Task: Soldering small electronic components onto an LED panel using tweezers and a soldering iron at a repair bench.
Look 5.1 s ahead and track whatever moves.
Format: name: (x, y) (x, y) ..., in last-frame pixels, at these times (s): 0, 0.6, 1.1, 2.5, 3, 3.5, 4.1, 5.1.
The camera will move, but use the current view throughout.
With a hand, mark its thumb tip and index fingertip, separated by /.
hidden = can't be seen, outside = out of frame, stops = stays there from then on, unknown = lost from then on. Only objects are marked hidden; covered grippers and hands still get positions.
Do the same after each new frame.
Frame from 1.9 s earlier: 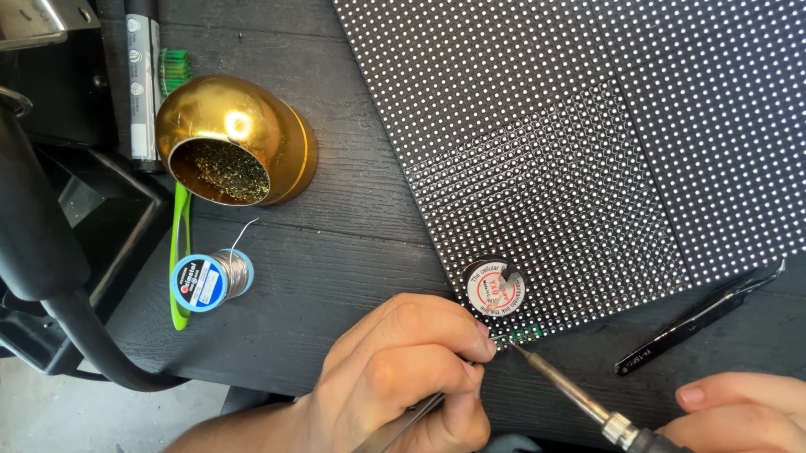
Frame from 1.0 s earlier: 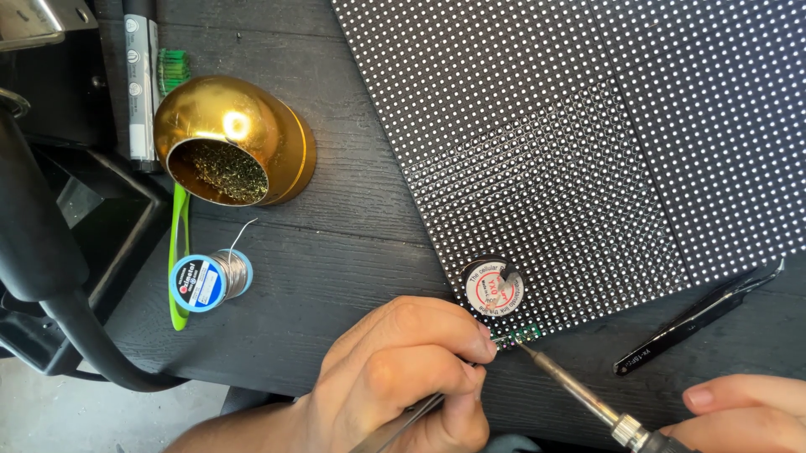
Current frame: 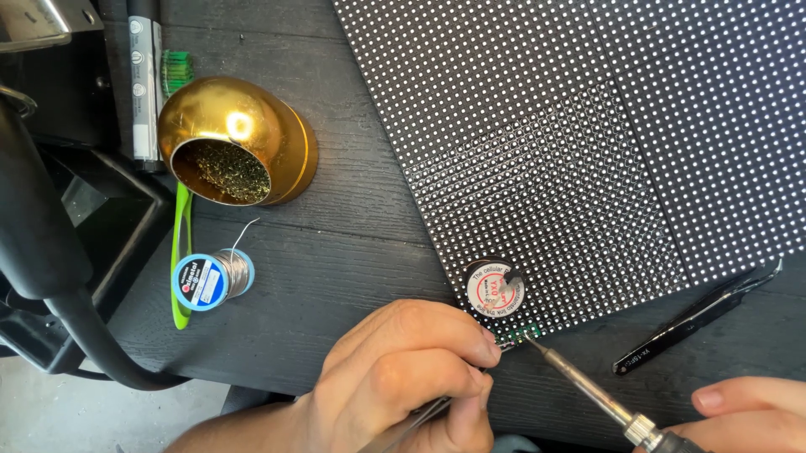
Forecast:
soldering iron with black handle: (646, 443) (640, 448) (620, 447) (628, 444) (627, 444) (624, 444) (627, 445) outside
silver tweezers: (421, 416) (414, 403) (410, 395) (414, 393) (414, 394) (410, 396) (414, 396) outside
left hand: (487, 387)/(474, 374) (484, 370)/(465, 374) (481, 365)/(464, 371) (480, 367)/(460, 369) (476, 364)/(460, 368) (475, 363)/(457, 368) (478, 364)/(457, 369) (423, 436)/(412, 402)

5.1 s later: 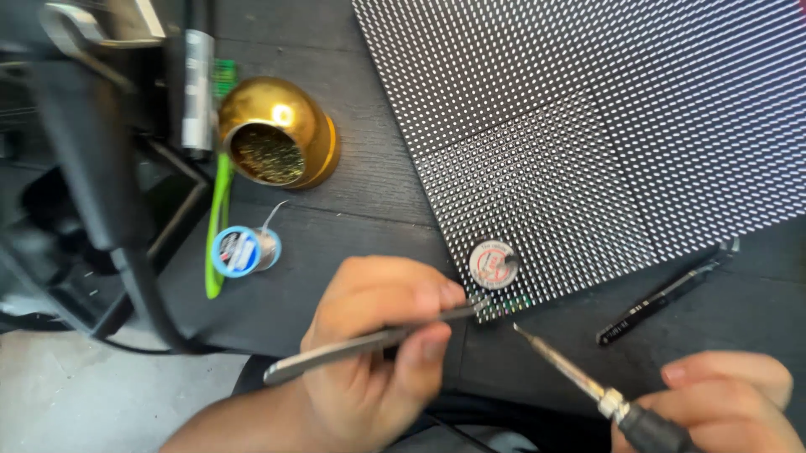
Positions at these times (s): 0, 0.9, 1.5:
soldering iron with black handle: (644, 427) outside outside
silver tweezers: (375, 340) (343, 446) (343, 446)
blue solder wire spool: (246, 250) (246, 250) (356, 318)
left hand: (433, 332)/(426, 306) (299, 438)/(250, 407) outside/(343, 443)

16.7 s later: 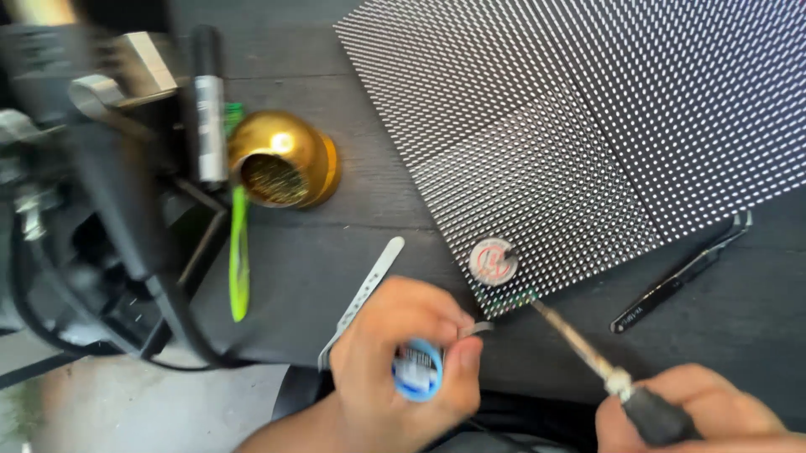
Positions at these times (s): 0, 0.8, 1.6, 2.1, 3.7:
soldering iron with black handle: (651, 414) outside outside hidden (647, 415)
silver tweezers: (363, 294) (363, 294) (363, 294) (363, 294) (406, 355)
blue solder wire spool: (418, 369) hidden hidden (258, 247) (258, 247)
left hand: (472, 337)/(449, 334) (284, 317)/(209, 311) (235, 312)/(101, 248) (283, 393)/(207, 388) (462, 313)/(448, 323)
right hand: outside outside outside/(65, 435) unknown

